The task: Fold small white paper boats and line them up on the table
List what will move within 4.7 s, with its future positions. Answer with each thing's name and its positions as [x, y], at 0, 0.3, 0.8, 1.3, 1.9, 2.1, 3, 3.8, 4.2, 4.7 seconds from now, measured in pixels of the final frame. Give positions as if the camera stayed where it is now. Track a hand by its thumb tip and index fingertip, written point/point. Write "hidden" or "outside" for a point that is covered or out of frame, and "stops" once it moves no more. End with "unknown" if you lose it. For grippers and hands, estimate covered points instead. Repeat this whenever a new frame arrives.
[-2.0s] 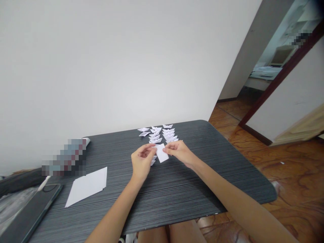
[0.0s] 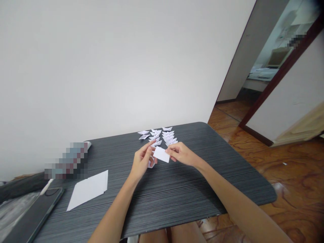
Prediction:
small folded white paper: [161, 155] [165, 154] [164, 155] [163, 148] [163, 151] [164, 150] [165, 153] [162, 154] [162, 155] [163, 157]
left hand: [152, 148]/[156, 144] [157, 153]/[161, 145] [159, 155]/[160, 151] [159, 154]/[160, 153] [159, 153]/[160, 149] [160, 154]/[162, 153] [161, 154]/[162, 157] [157, 156]/[162, 153] [159, 154]/[159, 152] [155, 151]/[157, 152]
right hand: [165, 151]/[173, 159] [166, 147]/[172, 157] [165, 149]/[167, 153] [162, 153]/[164, 153] [163, 149]/[167, 150] [163, 150]/[167, 150] [165, 154]/[166, 141] [164, 152]/[163, 151] [162, 153]/[159, 151] [164, 154]/[160, 154]

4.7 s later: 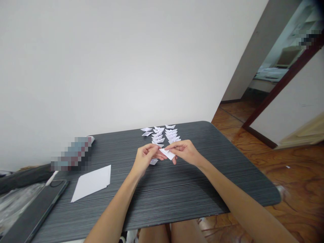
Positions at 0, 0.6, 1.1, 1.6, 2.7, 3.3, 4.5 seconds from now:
small folded white paper: [167, 154] [168, 156] [168, 157] [168, 154] [166, 150] [164, 152] [170, 167]
left hand: [159, 147]/[161, 149] [164, 151]/[167, 156] [165, 152]/[167, 157] [164, 154]/[167, 156] [163, 150]/[167, 147] [163, 151]/[164, 149] [169, 158]/[166, 156]
right hand: [168, 151]/[164, 151] [170, 154]/[164, 153] [171, 156]/[166, 157] [168, 151]/[166, 152] [167, 147]/[166, 146] [165, 151]/[163, 149] [170, 162]/[171, 158]

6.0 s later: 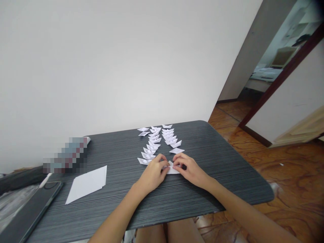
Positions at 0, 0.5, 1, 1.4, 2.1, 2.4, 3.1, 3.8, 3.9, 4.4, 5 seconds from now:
small folded white paper: [172, 169] [172, 162] [172, 162] [172, 165] [176, 156] [174, 158] [175, 164] [174, 158] [174, 158] [173, 163] [167, 159]
left hand: [169, 167]/[171, 168] [169, 162]/[171, 163] [172, 163]/[168, 160] [173, 163]/[168, 154] [163, 158]/[168, 149] [168, 161]/[173, 160] [168, 162]/[171, 162] [170, 161]/[172, 157] [171, 162]/[173, 158] [171, 163]/[175, 165] [163, 155]/[165, 152]
right hand: [175, 166]/[174, 168] [175, 161]/[176, 161] [175, 161]/[179, 161] [174, 162]/[179, 161] [181, 155]/[179, 156] [180, 155]/[175, 157] [183, 160]/[176, 161] [178, 159]/[176, 155] [178, 158]/[177, 156] [176, 159]/[175, 160] [170, 153]/[168, 152]

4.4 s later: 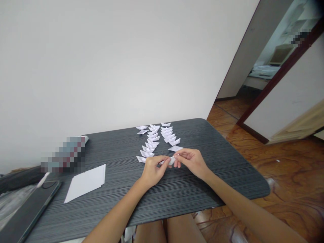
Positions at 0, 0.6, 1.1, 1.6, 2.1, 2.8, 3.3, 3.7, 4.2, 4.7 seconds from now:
small folded white paper: [172, 161] [165, 156] [158, 148] [159, 147] [160, 140] [161, 143] [162, 145] [163, 147] [163, 149] [161, 144]
left hand: [170, 160]/[173, 163] [162, 153]/[163, 150] [156, 149]/[155, 146] [158, 148]/[160, 146] [152, 144]/[153, 143] [157, 148]/[159, 144] [157, 148]/[157, 142] [159, 149]/[160, 145] [158, 149]/[159, 146] [155, 148]/[156, 145]
right hand: [174, 157]/[174, 157] [169, 150]/[166, 150] [159, 148]/[157, 148] [164, 148]/[159, 146] [167, 141]/[166, 138] [168, 140]/[168, 140] [168, 144]/[168, 143] [168, 146]/[167, 144] [167, 146]/[167, 145] [169, 143]/[166, 141]

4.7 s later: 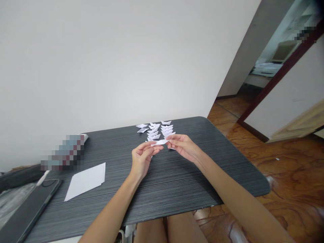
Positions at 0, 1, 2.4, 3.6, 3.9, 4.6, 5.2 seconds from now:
small folded white paper: [161, 142] [162, 141] [161, 140] [162, 144] [162, 145] [162, 147] [160, 151]
left hand: [155, 147]/[156, 143] [157, 148]/[159, 145] [158, 146]/[156, 145] [158, 148]/[158, 149] [158, 148]/[158, 149] [160, 151]/[158, 153] [161, 155]/[161, 142]
right hand: [170, 142]/[167, 139] [169, 140]/[168, 139] [168, 140]/[169, 139] [170, 141]/[168, 145] [167, 145]/[166, 148] [167, 149]/[171, 151] [166, 150]/[169, 153]

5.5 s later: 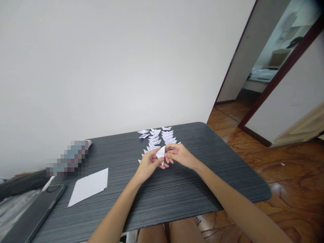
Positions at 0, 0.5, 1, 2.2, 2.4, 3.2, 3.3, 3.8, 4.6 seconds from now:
left hand: [166, 158]/[165, 148] [169, 159]/[170, 153] [164, 157]/[162, 145] [164, 157]/[163, 149] [164, 157]/[163, 151] [163, 154]/[162, 151] [163, 154]/[162, 152] [162, 153]/[161, 150] [161, 152]/[162, 155]
right hand: [164, 155]/[163, 154] [162, 156]/[161, 155] [163, 154]/[164, 156] [166, 151]/[167, 150] [166, 151]/[167, 146] [165, 152]/[165, 146] [165, 151]/[165, 147] [164, 152]/[164, 149] [164, 153]/[164, 154]

